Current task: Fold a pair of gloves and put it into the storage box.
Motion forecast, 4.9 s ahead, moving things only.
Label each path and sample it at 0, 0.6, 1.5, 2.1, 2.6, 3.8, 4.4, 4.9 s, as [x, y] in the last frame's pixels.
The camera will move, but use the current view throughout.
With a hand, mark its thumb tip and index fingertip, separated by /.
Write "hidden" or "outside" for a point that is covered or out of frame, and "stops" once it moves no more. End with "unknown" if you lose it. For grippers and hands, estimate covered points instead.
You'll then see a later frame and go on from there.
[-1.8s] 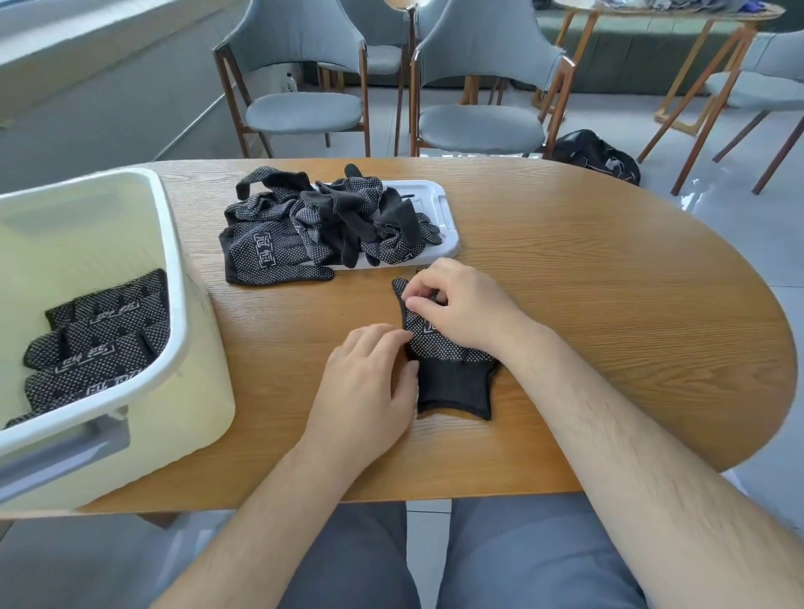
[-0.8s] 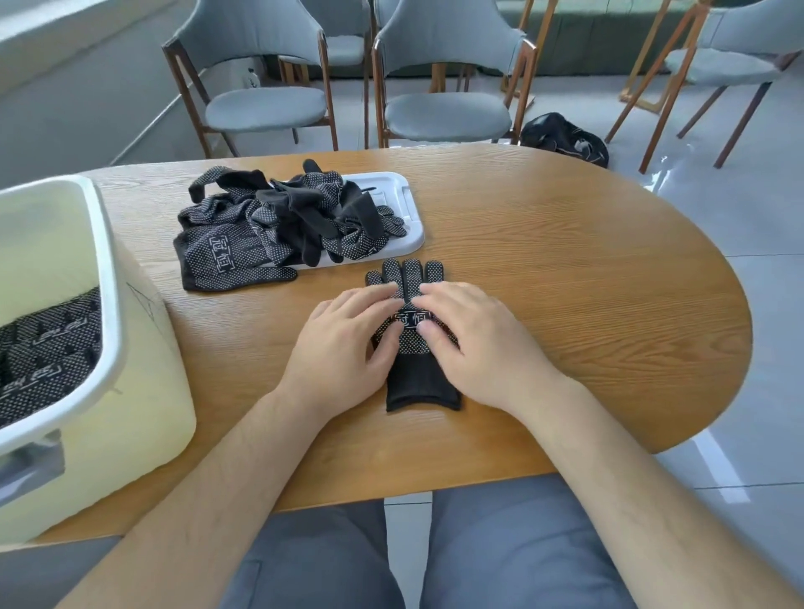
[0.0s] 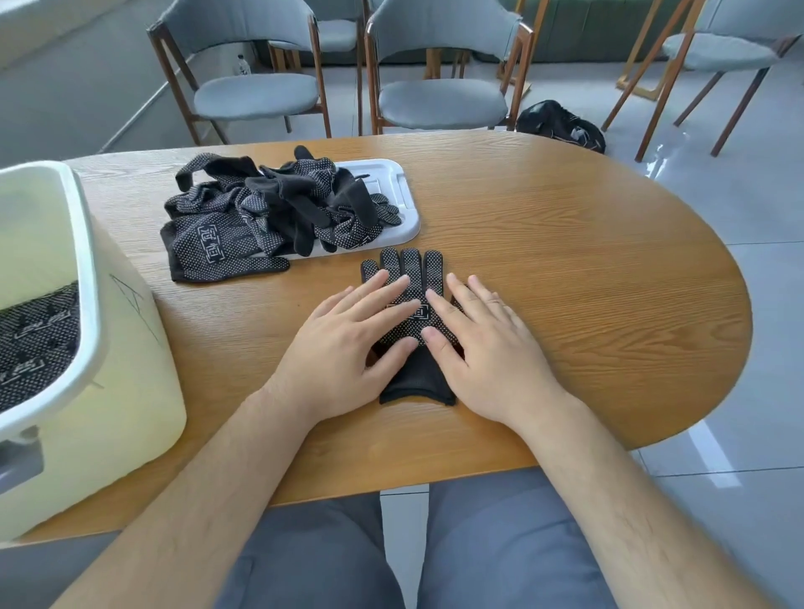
left hand: [410, 336]/[415, 300] [418, 347]/[423, 302] [418, 346]/[421, 302] [418, 347]/[421, 301] [418, 347]/[421, 302] [410, 351]/[401, 345] [408, 365]/[399, 329] [392, 347]/[396, 319]
right hand: [430, 325]/[428, 284] [464, 291]/[468, 283] [431, 272]/[435, 256] [405, 243]/[429, 238] [365, 255]/[426, 219] [440, 345]/[430, 323] [443, 365]/[431, 330] [448, 336]/[439, 310]

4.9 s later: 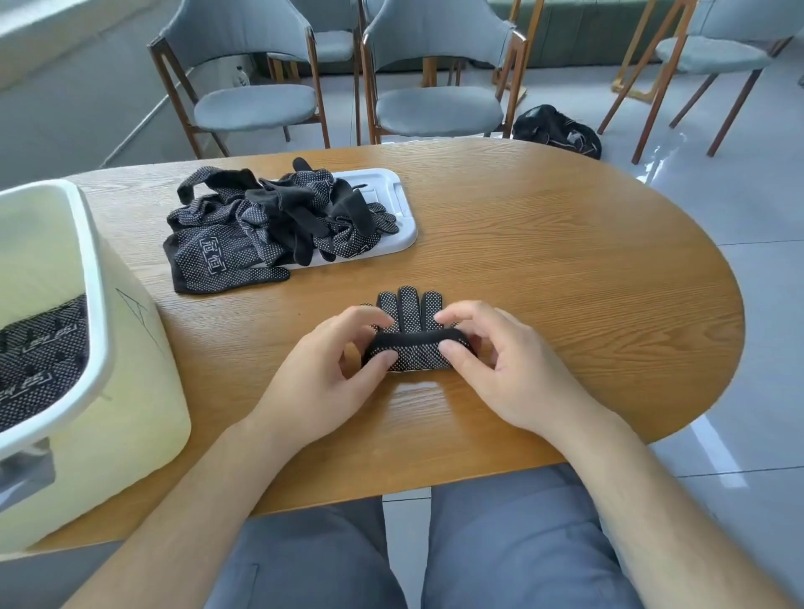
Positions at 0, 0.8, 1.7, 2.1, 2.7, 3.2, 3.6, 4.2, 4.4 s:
pair of black dotted gloves: [413, 339] [415, 355] [406, 325] [409, 316] [302, 233] outside outside [29, 306] [21, 307]
left hand: [390, 355]/[393, 328] [394, 372]/[392, 350] [366, 316]/[332, 309] [394, 299]/[395, 299] [276, 221]/[276, 206] outside outside outside outside
right hand: [445, 343]/[436, 318] [449, 369]/[434, 334] [426, 302]/[433, 305] [430, 295]/[434, 295] [332, 215]/[330, 193] outside outside/[17, 275] [58, 285]/[66, 272] [59, 288]/[51, 283]

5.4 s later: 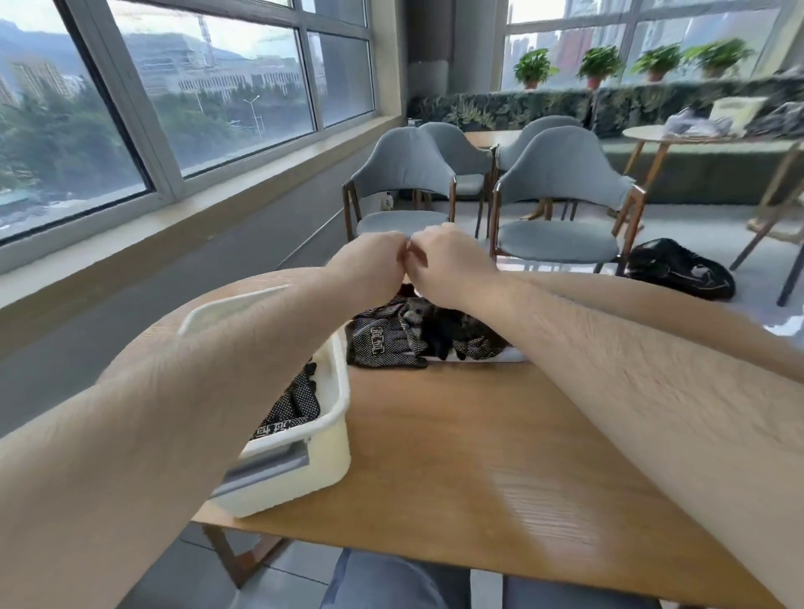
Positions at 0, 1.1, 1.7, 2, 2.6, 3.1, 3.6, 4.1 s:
black dotted glove: hidden [493, 310] [505, 290] [517, 286] [530, 298] [547, 299] [608, 326] [606, 372]
left hand: [392, 252]/[399, 254] [486, 352]/[476, 334] [498, 352]/[483, 339] [492, 337]/[484, 320] [504, 304]/[505, 309] [515, 304]/[533, 308] [578, 291]/[574, 297] [567, 420]/[566, 413]
right hand: [410, 251]/[419, 268] [507, 339]/[507, 340] [543, 328]/[532, 331] [557, 321]/[543, 319] [568, 314]/[564, 311] [543, 325]/[544, 306] [612, 293]/[609, 284] [604, 429]/[592, 417]

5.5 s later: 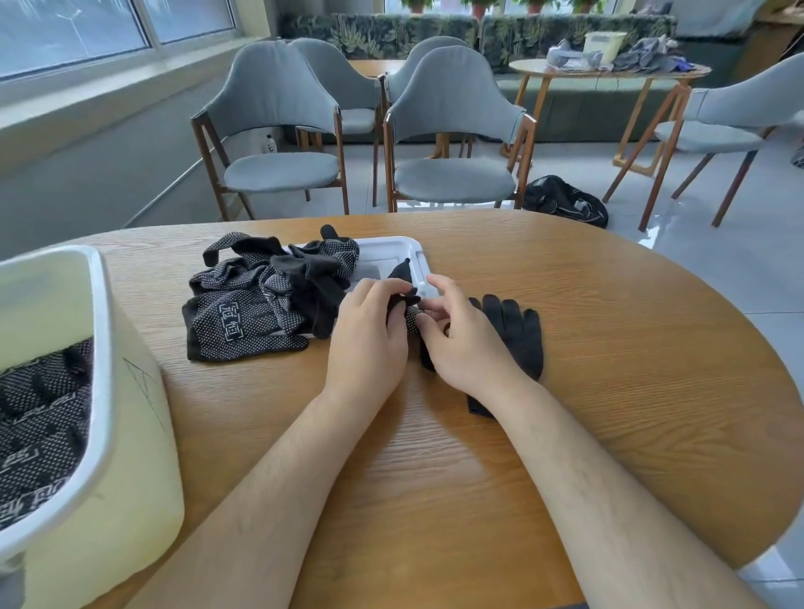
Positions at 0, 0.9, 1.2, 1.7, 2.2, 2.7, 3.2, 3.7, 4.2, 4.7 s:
black dotted glove: [407, 299] [443, 328] [446, 333] [561, 201] [513, 347] [516, 366] [515, 370] [549, 336] [554, 298] [548, 306]
left hand: [397, 304]/[405, 287] [427, 296]/[426, 287] [422, 285]/[425, 283] [521, 188]/[514, 187] [483, 395]/[479, 383] [500, 433]/[481, 403] [497, 422]/[479, 409] [515, 267]/[511, 288] [511, 226]/[493, 228] [515, 234]/[512, 223]
right hand: [420, 311]/[425, 272] [446, 278]/[437, 294] [461, 278]/[453, 275] [571, 183]/[571, 171] [520, 396]/[517, 389] [517, 416]/[517, 413] [521, 445]/[514, 410] [550, 274]/[540, 269] [560, 233]/[579, 237] [555, 243]/[549, 229]

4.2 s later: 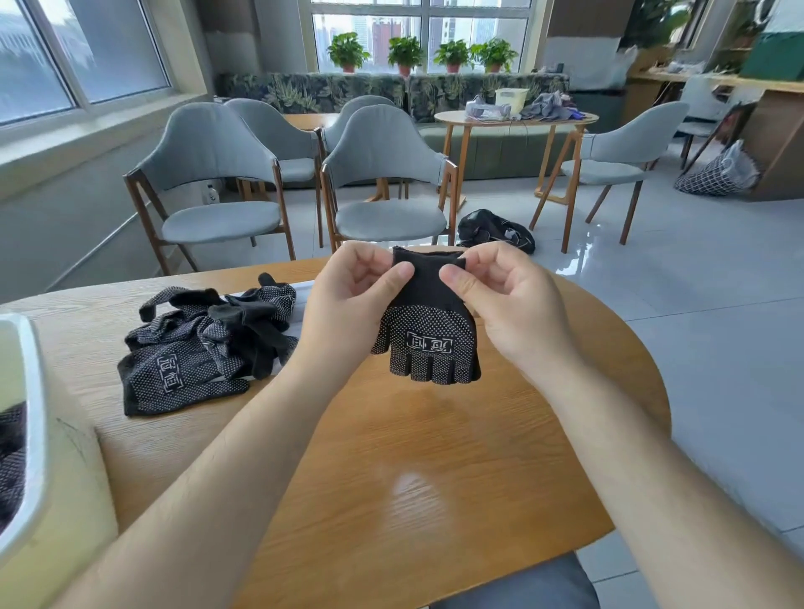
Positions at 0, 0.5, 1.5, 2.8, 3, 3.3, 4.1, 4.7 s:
black dotted glove: [428, 323] [427, 329] [430, 398] stops
left hand: [406, 267]/[393, 269] [409, 274]/[408, 265] [423, 456]/[412, 451] [413, 407]/[401, 378] [413, 407]/[399, 373] [412, 407]/[399, 375] [426, 399]/[410, 353] [427, 398]/[411, 354]
right hand: [444, 270]/[458, 272] [441, 278]/[439, 267] [460, 457]/[457, 450] [411, 340]/[412, 338] [400, 346]/[403, 344] [400, 346]/[402, 343] [419, 335]/[417, 332] [423, 328]/[423, 320]

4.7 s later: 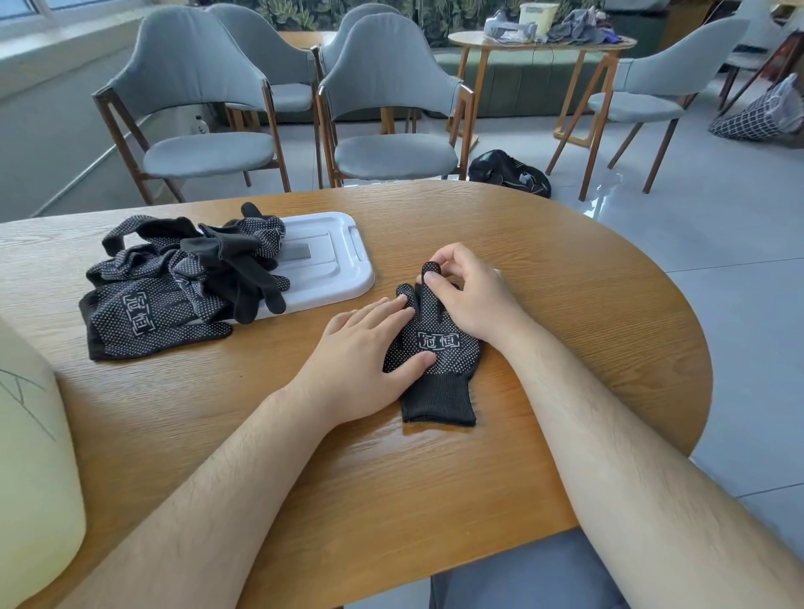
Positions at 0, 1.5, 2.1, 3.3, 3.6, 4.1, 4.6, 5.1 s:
black dotted glove: [438, 347] [425, 349] [424, 350] [425, 350] [418, 350] [415, 356] [414, 355] [406, 353]
left hand: [433, 349]/[415, 298] [429, 370]/[423, 321] [429, 371]/[423, 323] [425, 371]/[425, 314] [433, 361]/[414, 302] [407, 351]/[422, 303] [414, 313]/[412, 280] [370, 343]/[379, 330]
right hand: [430, 270]/[430, 261] [437, 289]/[437, 289] [431, 282]/[428, 275] [450, 288]/[444, 290] [421, 316]/[421, 292] [417, 322]/[411, 284] [419, 325]/[416, 283] [419, 327]/[418, 284]

